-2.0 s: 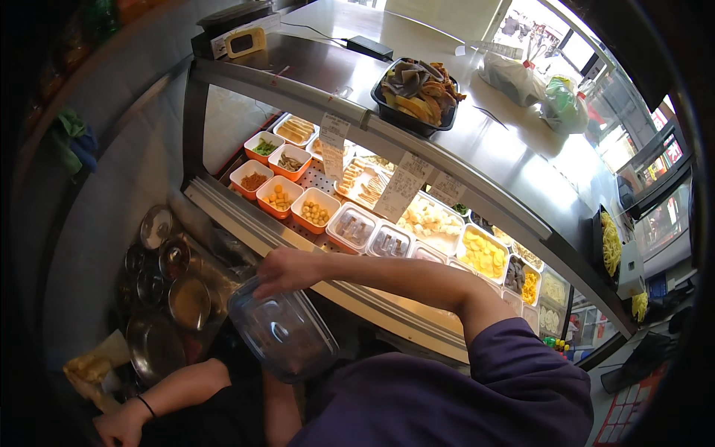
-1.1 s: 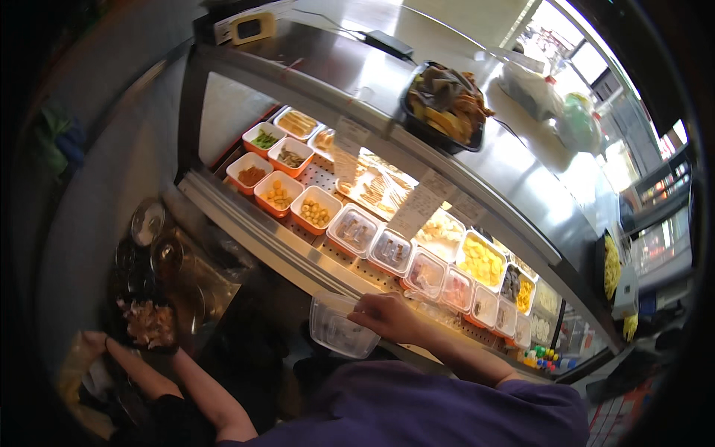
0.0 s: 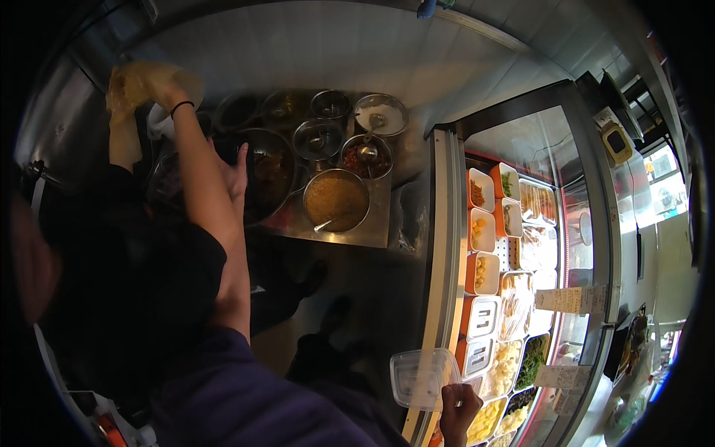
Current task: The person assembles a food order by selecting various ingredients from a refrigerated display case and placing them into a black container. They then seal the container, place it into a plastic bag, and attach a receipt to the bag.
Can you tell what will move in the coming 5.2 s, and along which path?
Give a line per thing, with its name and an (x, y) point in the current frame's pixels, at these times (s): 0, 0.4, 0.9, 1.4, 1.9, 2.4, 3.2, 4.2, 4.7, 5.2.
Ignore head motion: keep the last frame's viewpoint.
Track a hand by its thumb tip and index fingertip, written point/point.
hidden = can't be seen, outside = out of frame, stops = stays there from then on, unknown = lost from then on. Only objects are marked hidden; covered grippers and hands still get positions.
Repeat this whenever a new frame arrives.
clear plastic lid: (425, 379) (428, 400) (304, 424) (180, 414) (174, 437) hidden hidden hidden hidden hidden
black takeout container (meat slices): (227, 156) (330, 307) (172, 433) (74, 358) stops
black takeout container (mixed ingredients): (631, 346) (631, 346) hidden hidden hidden hidden (629, 332) (261, 154) (253, 142) (313, 165)
left hand: (263, 142)/(276, 146) (303, 261)/(331, 264) (161, 416)/(167, 410) (95, 365)/(89, 340) (181, 438)/(188, 432) (143, 417)/(147, 411) (220, 354)/(224, 350) (217, 413)/(221, 414) (217, 420)/(221, 420) (202, 404)/(201, 397)
right hand: (448, 386)/(451, 393) (452, 413)/(454, 416) (320, 427)/(331, 428) (184, 419)/(191, 420) (172, 444)/(163, 437) (207, 427)/(204, 422) (615, 348)/(614, 337) (287, 163)/(281, 140) (275, 159)/(266, 133) (353, 196)/(364, 185)

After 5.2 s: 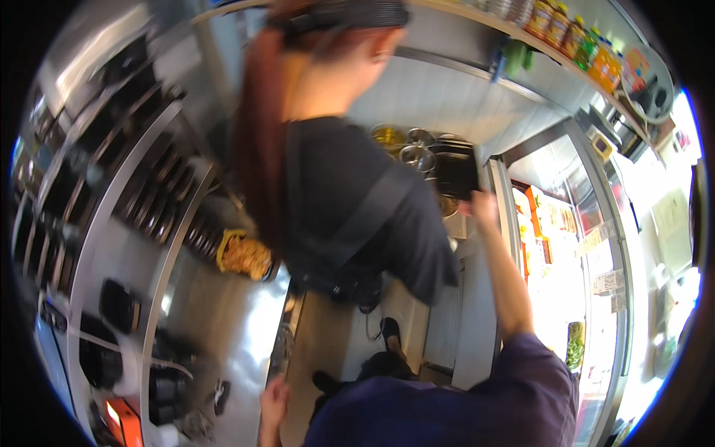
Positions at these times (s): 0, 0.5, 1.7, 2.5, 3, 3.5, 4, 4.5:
black takeout container (mixed ingredients): (455, 170) (298, 363) (135, 301) stops
black takeout container of orange seasoned food: (246, 257) (246, 257) (271, 257) (251, 377) (232, 441) stops
left hand: (288, 388)/(286, 381) (285, 385)/(284, 379) (238, 235)/(240, 239) (227, 395)/(247, 395) outside/(243, 446) outside outside outside
right hand: (470, 196)/(474, 192) (374, 340)/(368, 323) (302, 252)/(298, 262) (256, 335)/(268, 345) (209, 423)/(209, 417) (190, 446)/outside outside (266, 423)/(270, 419)

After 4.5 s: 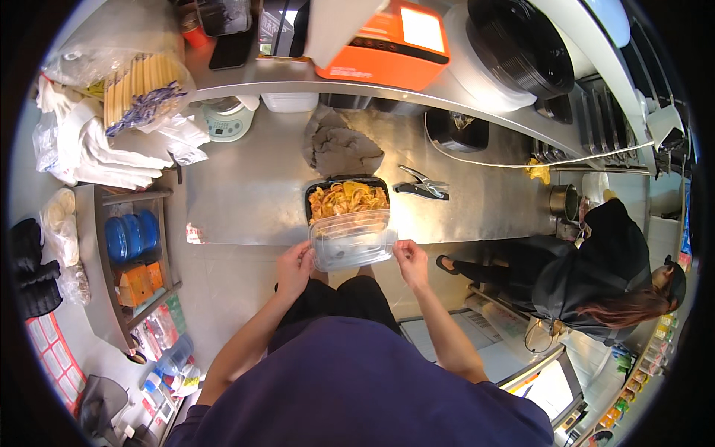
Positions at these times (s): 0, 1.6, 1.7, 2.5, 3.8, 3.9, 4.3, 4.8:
clear plastic lid: (352, 239) (344, 196) (344, 198) (341, 206) (338, 193) stops
grey cloth: (341, 145) (341, 145) (341, 145) (341, 145) (311, 197) (350, 187) (324, 215) (351, 133)
left hand: (309, 249)/(309, 242) (302, 202)/(298, 184) (302, 202)/(298, 184) (310, 208)/(311, 177) (306, 221)/(304, 219) (308, 222)/(306, 220) (301, 218)/(300, 216) (329, 222)/(331, 173)
right hand: (394, 244)/(396, 245) (388, 208)/(384, 172) (387, 209)/(383, 173) (378, 226)/(374, 180) (319, 230)/(313, 205) (352, 222)/(350, 198) (345, 246)/(335, 229) (344, 150)/(343, 132)

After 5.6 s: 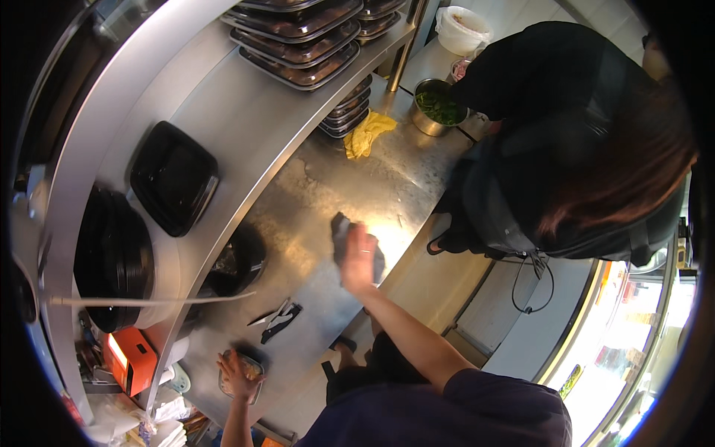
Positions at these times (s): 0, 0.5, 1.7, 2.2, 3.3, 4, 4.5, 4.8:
clear plastic lid: (246, 374) (246, 374) (246, 374) (246, 374) (246, 374) (253, 356) (242, 394) (225, 403)
black takeout container of orange seasoned food: (246, 377) (246, 377) (246, 377) (246, 377) (246, 377) (252, 359) (237, 403) (222, 409)
grey cloth: (355, 248) (305, 231) stops
yellow cloth: (368, 134) (354, 149) (380, 167) stops
white plastic bag with yellow logo: hidden hidden hidden outside outside (233, 421) (225, 435) outside
left hand: (265, 381)/(230, 351) (263, 384)/(227, 352) (186, 436)/(179, 445) outside outside (237, 429)/(232, 420) (228, 432)/(230, 419) (221, 417)/(219, 402)
right hand: (333, 254)/(347, 232) (355, 168)/(358, 154) (296, 360)/(292, 355) (242, 418)/(239, 414) outside (254, 354)/(264, 335) (247, 404)/(249, 391) (240, 422)/(236, 404)

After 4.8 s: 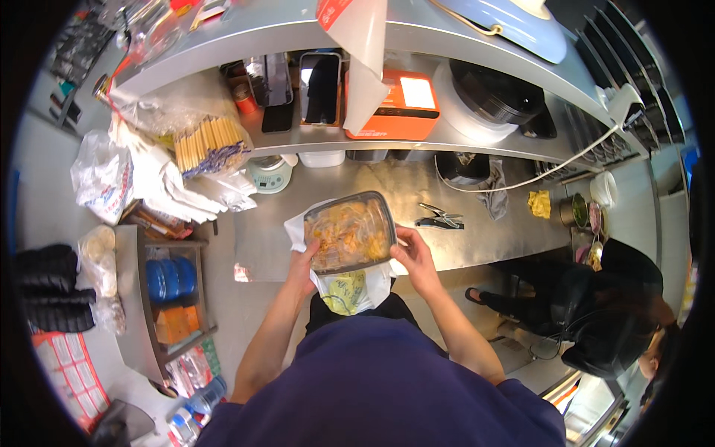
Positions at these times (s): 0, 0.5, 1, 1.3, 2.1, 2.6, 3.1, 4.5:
clear plastic lid: (350, 232) (339, 242) hidden hidden hidden hidden hidden (364, 224)
white plastic bag with yellow logo: (346, 282) (330, 236) (378, 242) (356, 251) stops
paper receipt: hidden hidden hidden hidden (579, 351) (449, 265) (392, 226) (428, 198)
left hand: (319, 241)/(319, 229) (314, 241)/(308, 234) (272, 207)/(281, 204) (390, 193)/(389, 188) (441, 250)/(443, 237) (458, 286)/(482, 231) (360, 218)/(381, 163) (429, 170)/(442, 127)
right hand: (385, 255)/(392, 238) (383, 224)/(383, 221) (394, 187)/(398, 176) (522, 325)/(522, 320) (576, 371)/(595, 362) (455, 318)/(468, 253) (399, 300)/(389, 223) (456, 288)/(475, 193)

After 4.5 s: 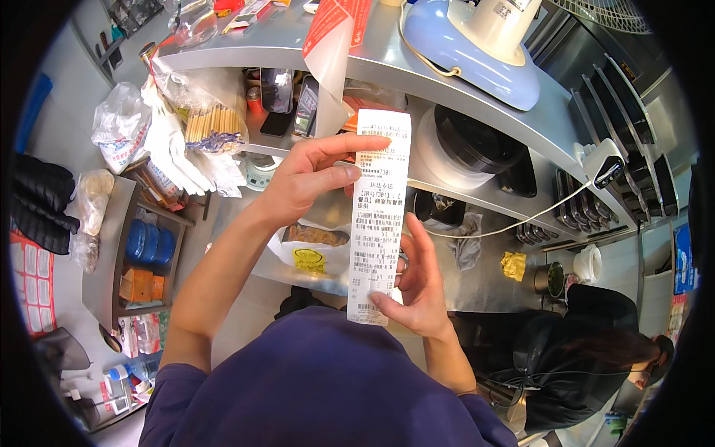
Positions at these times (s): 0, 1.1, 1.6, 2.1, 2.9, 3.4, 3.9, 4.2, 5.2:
white plastic bag with yellow logo: (309, 250) (309, 250) (309, 250) (309, 250) (309, 250) (283, 248) (318, 235) (318, 235) (311, 238)
paper receipt: (378, 218) (386, 157) (350, 193) (309, 262) (311, 262) (301, 259) (298, 241) stops
black and silver stapler: (405, 254) (405, 254) (405, 254) (405, 254) (347, 208) (313, 221) (390, 246) (400, 254) (400, 254)
wrapped pair of chopsticks: hidden hidden hidden hidden hidden hidden hidden (208, 137) (303, 193)
left hand: (356, 176)/(382, 146) (371, 187)/(378, 185) (342, 206)/(353, 186) (304, 246)/(303, 239) (316, 249)/(309, 239) (310, 246)/(311, 238) (225, 131)/(214, 135) (214, 130)/(212, 141) (273, 211)/(280, 211)
right hand: (373, 296)/(408, 213) (396, 146)/(394, 135) (378, 225)/(373, 212) (326, 289)/(325, 286) (356, 208)/(367, 177) (325, 195)/(328, 196) (387, 252)/(396, 230) (379, 251)/(393, 230) (299, 198)/(304, 197)

